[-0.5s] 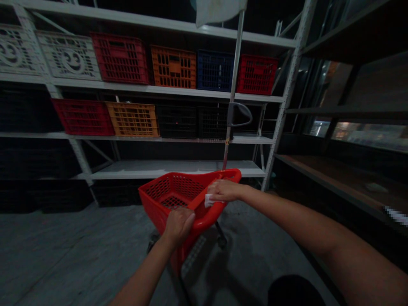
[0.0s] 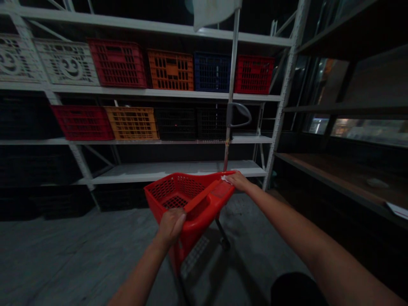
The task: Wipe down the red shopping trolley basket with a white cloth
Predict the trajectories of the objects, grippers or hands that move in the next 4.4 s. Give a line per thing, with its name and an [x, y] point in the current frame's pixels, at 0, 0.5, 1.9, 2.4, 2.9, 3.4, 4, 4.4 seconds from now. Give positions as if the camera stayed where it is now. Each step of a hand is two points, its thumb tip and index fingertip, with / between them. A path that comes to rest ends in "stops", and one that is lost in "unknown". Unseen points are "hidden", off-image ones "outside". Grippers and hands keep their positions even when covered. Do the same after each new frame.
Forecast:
red shopping trolley: [188, 210] [195, 208] [197, 212] [196, 213] [201, 212] [200, 211] [200, 210] [204, 212]
white cloth: [226, 178] [231, 175] [232, 198] [229, 195] [234, 208] [241, 216] [239, 206] [215, 210]
left hand: [185, 214]/[183, 226] [203, 202]/[194, 213] [198, 210]/[191, 220] [178, 208]/[173, 221] [180, 207]/[174, 215] [184, 207]/[177, 209] [174, 201]/[171, 205] [181, 201]/[174, 206]
right hand: [226, 178]/[224, 182] [235, 187]/[232, 179] [218, 182]/[223, 187] [230, 199]/[223, 192] [227, 204]/[227, 191] [232, 206]/[232, 209] [236, 215]/[234, 209] [213, 204]/[223, 206]

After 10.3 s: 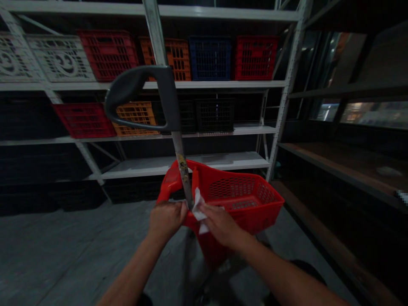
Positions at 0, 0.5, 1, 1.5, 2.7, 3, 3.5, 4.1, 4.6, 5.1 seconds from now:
red shopping trolley: [226, 209] [219, 209] [215, 209] [214, 205] stops
white cloth: [200, 210] [231, 208] [218, 211] [190, 207] [256, 204] [190, 205] [252, 199] [245, 233] [226, 292] [226, 295]
left hand: [186, 204]/[178, 214] [177, 202]/[169, 210] [171, 201]/[164, 209] [172, 195]/[165, 203] [169, 190]/[163, 197] [171, 190]/[165, 196] [170, 190]/[165, 196] [194, 233]/[184, 212] [225, 284]/[229, 283] [228, 291]/[232, 289]
right hand: [206, 215]/[198, 206] [232, 207]/[232, 208] [221, 206]/[221, 212] [193, 203]/[196, 207] [255, 200]/[254, 205] [193, 199]/[194, 201] [254, 200]/[253, 200] [248, 227]/[243, 234] [229, 234]/[232, 229] [222, 184]/[225, 186]

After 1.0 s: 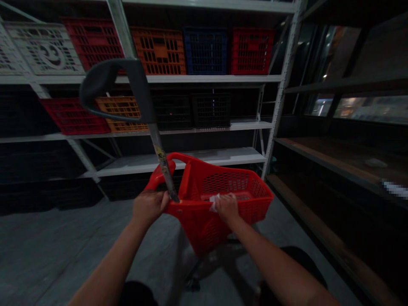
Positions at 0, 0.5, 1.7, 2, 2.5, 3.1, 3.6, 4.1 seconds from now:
red shopping trolley: [212, 202] [211, 199] stops
white cloth: [215, 203] [187, 200] [251, 196] [187, 198] [247, 192] [241, 223] [222, 277] [223, 280]
left hand: [168, 194]/[161, 202] [169, 189]/[162, 197] [166, 184]/[160, 191] [167, 184]/[162, 190] [167, 184]/[162, 190] [191, 224]/[181, 203] [222, 270]/[225, 270] [225, 277]/[228, 275]
right hand: [218, 199]/[218, 204] [190, 196]/[193, 200] [251, 193]/[250, 197] [190, 192]/[191, 194] [249, 192]/[249, 192] [243, 217]/[239, 224] [225, 223]/[228, 219] [218, 176]/[221, 178]

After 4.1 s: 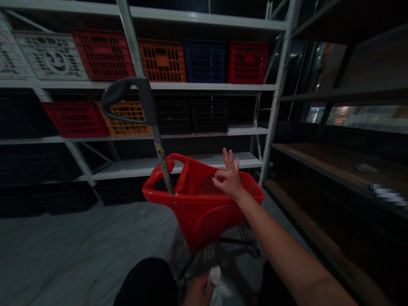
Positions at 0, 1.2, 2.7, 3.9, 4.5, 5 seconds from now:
white cloth: [218, 285] [218, 217] [177, 199] [208, 205] [210, 204] [239, 208]
left hand: [220, 281]/[224, 280] [169, 223]/[165, 209] [162, 187]/[161, 194] [160, 187]/[159, 193] [157, 184]/[156, 190] [179, 192]/[179, 186]
right hand: [214, 179]/[217, 181] [223, 206]/[220, 198] [178, 199]/[177, 187] [205, 200]/[208, 202] [210, 200]/[213, 201] [239, 202]/[240, 205]

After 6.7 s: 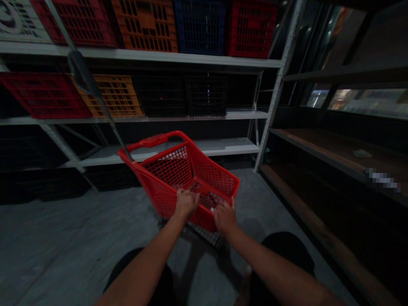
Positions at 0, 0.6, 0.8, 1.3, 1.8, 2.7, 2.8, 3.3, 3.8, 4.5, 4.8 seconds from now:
red shopping trolley: [188, 182] [189, 184] [192, 183] [191, 182] [190, 184] [190, 183] [190, 183] [191, 185] [190, 189] [196, 197] [196, 197]
white cloth: [214, 211] [232, 194] [227, 201] [205, 230] [221, 200] [214, 177] [214, 178] [219, 192] [212, 178] [218, 180] [221, 182]
left hand: [199, 195]/[197, 201] [195, 201]/[193, 208] [193, 198]/[191, 204] [202, 206]/[198, 196] [210, 214]/[200, 221] [210, 216]/[201, 224] [210, 216]/[200, 223] [203, 221]/[195, 228] [194, 227]/[184, 233] [183, 249]/[175, 251] [193, 233]/[188, 238]
right hand: [215, 207]/[214, 212] [233, 194]/[233, 197] [228, 198]/[228, 202] [204, 221]/[203, 217] [232, 198]/[227, 194] [217, 174]/[217, 176] [217, 175]/[217, 176] [221, 191]/[218, 190] [214, 177]/[212, 174] unknown

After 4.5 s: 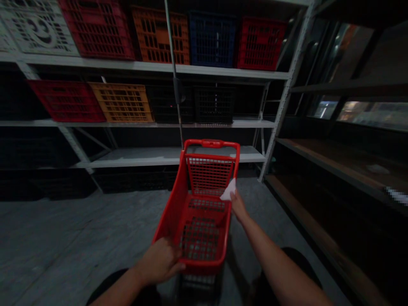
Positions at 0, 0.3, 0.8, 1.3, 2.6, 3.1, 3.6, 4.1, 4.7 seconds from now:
red shopping trolley: [201, 207] [201, 206] [200, 201] [200, 201] [195, 206] [193, 201] stops
white cloth: [224, 190] [228, 191] [223, 202] [211, 217] [250, 173] [247, 169] [249, 170] [245, 162] [253, 183]
left hand: [186, 263]/[177, 264] [197, 246]/[192, 251] [203, 242]/[197, 245] [196, 241]/[193, 247] [161, 227]/[157, 238] [220, 191]/[212, 195] [218, 194]/[210, 199] [212, 197]/[206, 200] [206, 202]/[201, 206]

